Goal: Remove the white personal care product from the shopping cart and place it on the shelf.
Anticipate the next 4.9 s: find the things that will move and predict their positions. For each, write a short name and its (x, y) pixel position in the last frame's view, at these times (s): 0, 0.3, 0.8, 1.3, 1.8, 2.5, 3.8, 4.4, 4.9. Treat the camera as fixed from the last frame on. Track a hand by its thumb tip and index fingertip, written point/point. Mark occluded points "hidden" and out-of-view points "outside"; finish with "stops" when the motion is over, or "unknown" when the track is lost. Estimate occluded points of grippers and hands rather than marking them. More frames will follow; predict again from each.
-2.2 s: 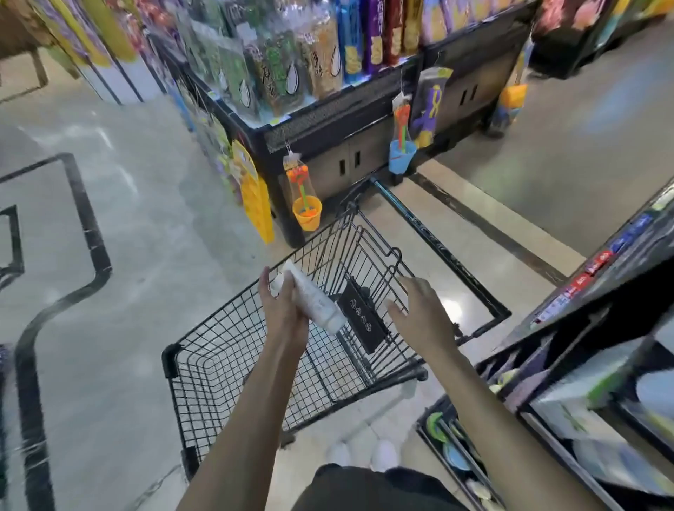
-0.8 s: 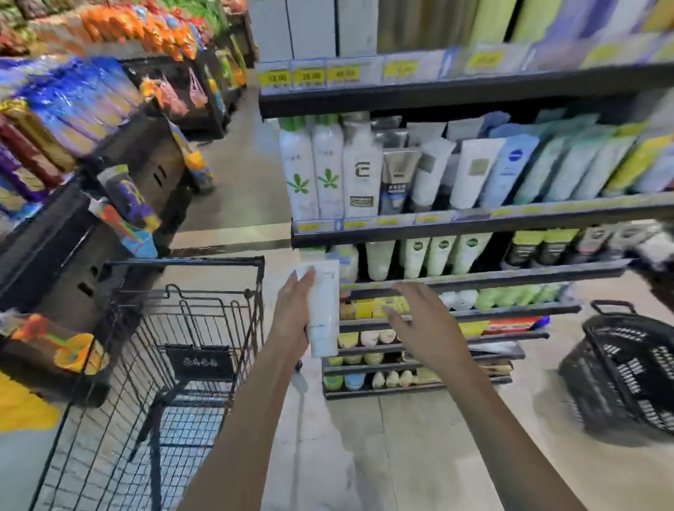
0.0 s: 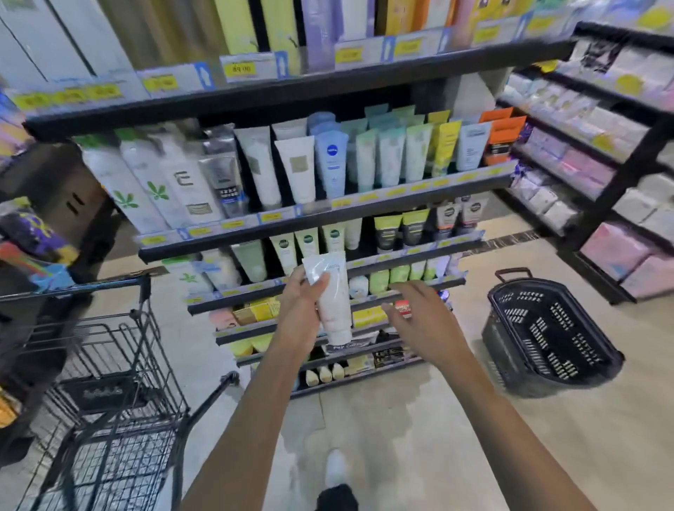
plain white tube: (332, 297) (358, 282) (372, 254) (368, 247) (364, 244) (366, 229) (360, 235) stops
left hand: (327, 278)/(323, 268) (356, 264)/(354, 259) (369, 248)/(369, 242) (369, 235)/(348, 237) (382, 243)/(347, 239) (378, 228)/(357, 223) (371, 239)/(352, 237) (368, 236)/(344, 237) (368, 237)/(345, 239)
right hand: (387, 302)/(393, 284) (408, 282)/(412, 268) (416, 260)/(418, 253) (421, 249)/(422, 242) stops

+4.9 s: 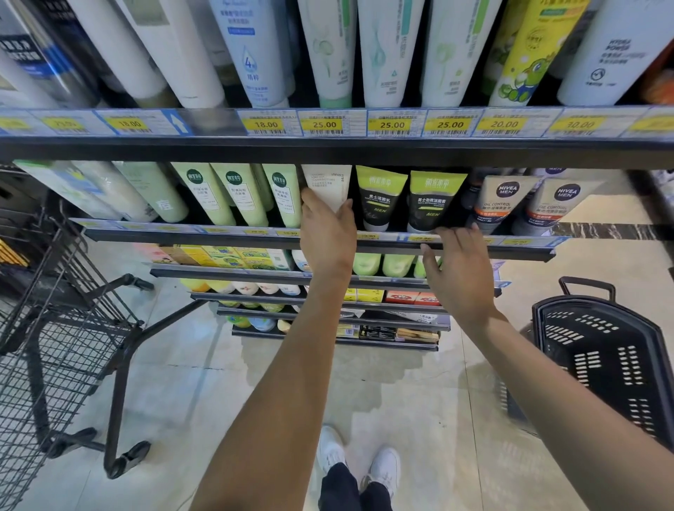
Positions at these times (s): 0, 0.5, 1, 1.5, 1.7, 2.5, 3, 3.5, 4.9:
left hand: (346, 198)/(308, 192) (350, 200)/(315, 202) (343, 215)/(314, 200) (381, 224)/(358, 204) (389, 219)/(359, 202) (396, 216)/(366, 216) (384, 233)/(354, 219) (301, 261)/(276, 251) (297, 210)/(282, 211)
right hand: (430, 242)/(441, 233) (432, 242)/(442, 234) (433, 239)/(446, 230) (422, 220)/(455, 195) (417, 217)/(442, 201) (421, 213)/(446, 212) (436, 237)/(452, 218) (361, 259)/(375, 236) (316, 210)/(343, 205)

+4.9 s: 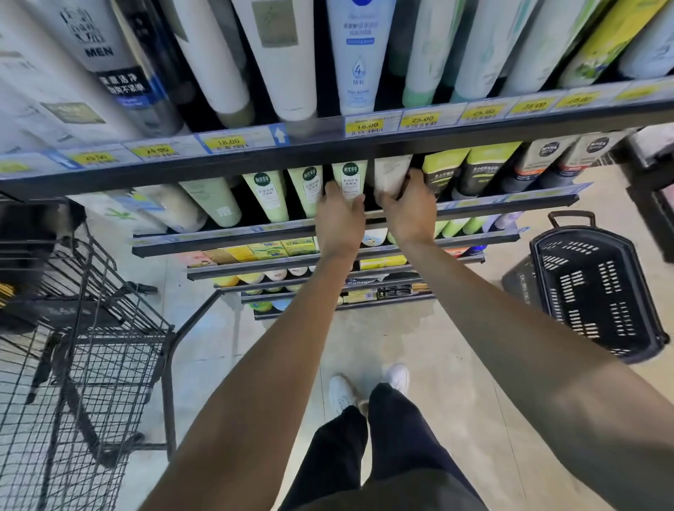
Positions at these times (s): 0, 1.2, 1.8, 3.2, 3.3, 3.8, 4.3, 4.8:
plain white tube: (391, 177) (373, 184) stops
left hand: (359, 196)/(343, 198) (315, 210)/(292, 197) (320, 205)/(302, 204) (284, 206)/(263, 203) (283, 209)/(269, 209) (272, 213)/(267, 205) (291, 209)/(271, 203) (286, 210)/(272, 207)
right hand: (377, 192)/(398, 183) (352, 209)/(370, 192) (342, 200)/(358, 192) (366, 228)/(370, 214) stops

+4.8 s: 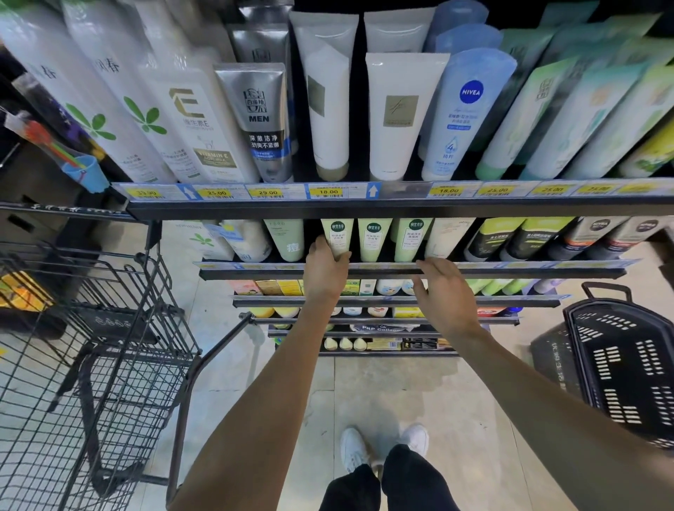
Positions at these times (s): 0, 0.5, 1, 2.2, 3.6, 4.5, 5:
left hand: (347, 253)/(334, 249) (331, 257)/(311, 236) (333, 206)/(312, 182) (347, 159)/(313, 124) (357, 160)/(312, 142) (483, 190)/(461, 164) (529, 168)/(504, 138)
right hand: (418, 278)/(422, 265) (438, 240)/(443, 225) (450, 191)/(457, 173) (442, 209)/(448, 181) (447, 212)/(447, 182) (594, 205)/(598, 187) (609, 200)/(610, 180)

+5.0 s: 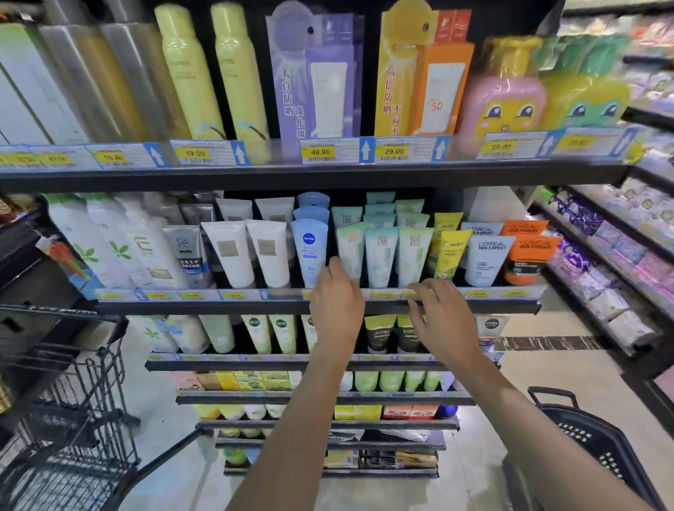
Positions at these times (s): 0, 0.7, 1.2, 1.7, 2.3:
left hand: (353, 280)/(337, 262) (360, 271)/(341, 265) (357, 271)/(340, 268) (359, 271)/(339, 272) (353, 288)/(342, 287)

